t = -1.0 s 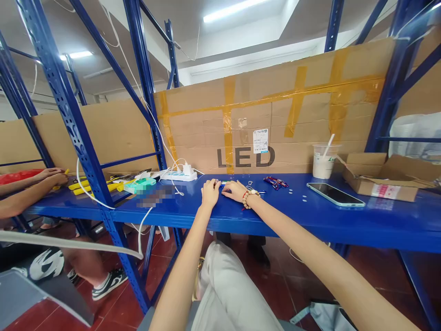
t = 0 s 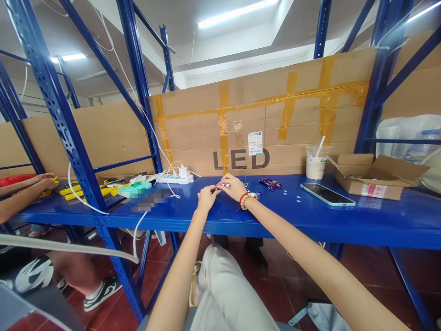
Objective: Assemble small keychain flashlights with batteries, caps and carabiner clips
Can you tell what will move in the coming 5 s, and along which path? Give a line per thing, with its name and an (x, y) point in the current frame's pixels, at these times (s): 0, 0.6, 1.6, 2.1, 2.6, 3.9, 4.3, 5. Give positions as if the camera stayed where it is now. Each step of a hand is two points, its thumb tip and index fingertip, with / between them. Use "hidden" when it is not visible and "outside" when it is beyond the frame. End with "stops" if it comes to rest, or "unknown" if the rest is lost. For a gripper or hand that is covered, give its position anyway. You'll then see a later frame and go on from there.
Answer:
right hand: (217, 185)/(217, 186) (217, 188)/(216, 188) (228, 191)/(228, 193) (227, 193)/(228, 194) (224, 191)/(225, 192) (231, 187)/(234, 188) (232, 193)/(233, 192) (229, 187)/(227, 182)

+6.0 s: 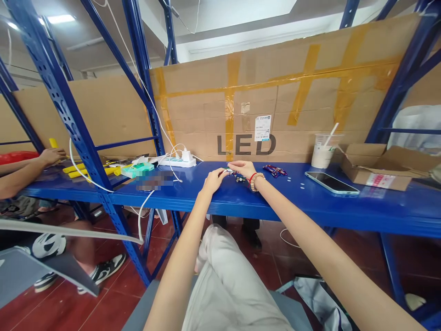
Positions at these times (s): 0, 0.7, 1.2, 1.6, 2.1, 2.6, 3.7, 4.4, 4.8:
right hand: (228, 167)/(228, 165) (229, 176)/(232, 177) stops

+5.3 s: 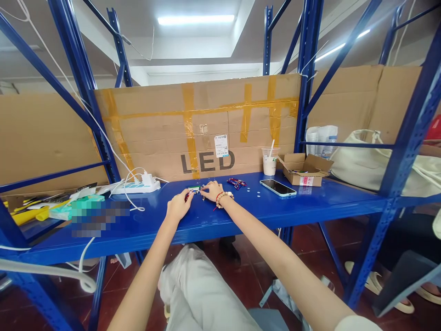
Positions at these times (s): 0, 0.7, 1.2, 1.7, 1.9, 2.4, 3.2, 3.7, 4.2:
left hand: (193, 192)/(191, 193) (192, 191)/(191, 195) (191, 191)/(189, 196) (190, 191)/(188, 196) (189, 190)/(190, 195) (182, 187)/(181, 195) (182, 193)/(181, 195) (183, 194)/(181, 195) unknown
right hand: (200, 191)/(202, 192) (201, 193)/(203, 193) (200, 195)/(203, 195) (198, 195)/(201, 195) (196, 185)/(197, 188) (190, 192)/(189, 190) (188, 199)/(186, 192) (187, 199)/(186, 199) (190, 200)/(196, 205)

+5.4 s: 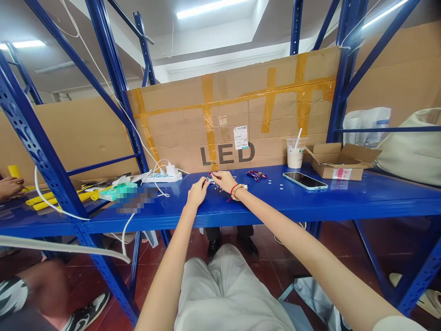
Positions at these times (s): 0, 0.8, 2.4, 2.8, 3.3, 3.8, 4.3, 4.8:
left hand: (208, 181)/(209, 183) (208, 181)/(208, 181) (208, 183)/(209, 181) (210, 186)/(212, 181) (207, 183)/(208, 180) (200, 183)/(201, 180) stops
right hand: (211, 175)/(212, 181) (210, 178)/(211, 185) (206, 180)/(204, 179) (205, 183)/(205, 181) (237, 169)/(235, 169) unknown

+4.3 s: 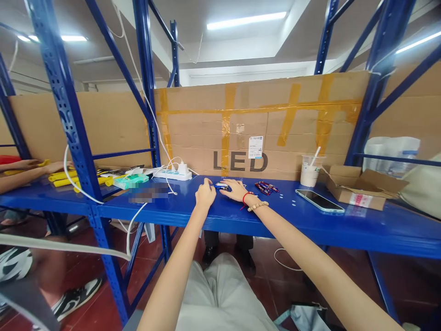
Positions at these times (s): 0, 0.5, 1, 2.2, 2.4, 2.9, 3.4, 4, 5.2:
left hand: (211, 187)/(212, 183) (211, 188)/(213, 185) (212, 188)/(213, 185) (222, 190)/(222, 188) (221, 191)/(220, 191) (220, 188)/(217, 191) (219, 187)/(218, 186) (218, 185)/(219, 183) (219, 186)/(223, 184)
right hand: (220, 191)/(220, 183) (220, 194)/(220, 192) (224, 192)/(221, 191) (221, 188)/(220, 185) (221, 187)/(220, 185) (225, 194)/(226, 193) stops

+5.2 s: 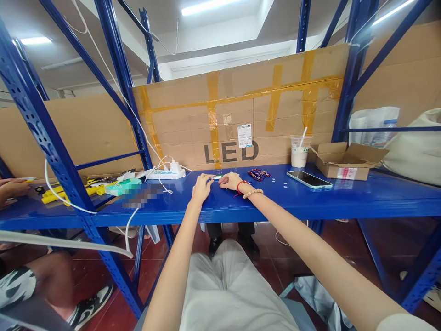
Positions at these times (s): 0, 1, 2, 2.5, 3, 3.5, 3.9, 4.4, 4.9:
right hand: (221, 186)/(219, 184) (214, 177)/(213, 176) (213, 181)/(214, 181) (213, 179)/(216, 180) (223, 174)/(225, 182) (222, 178)/(222, 181) (222, 180)/(221, 179) (219, 184)/(221, 183) (217, 187)/(220, 186)

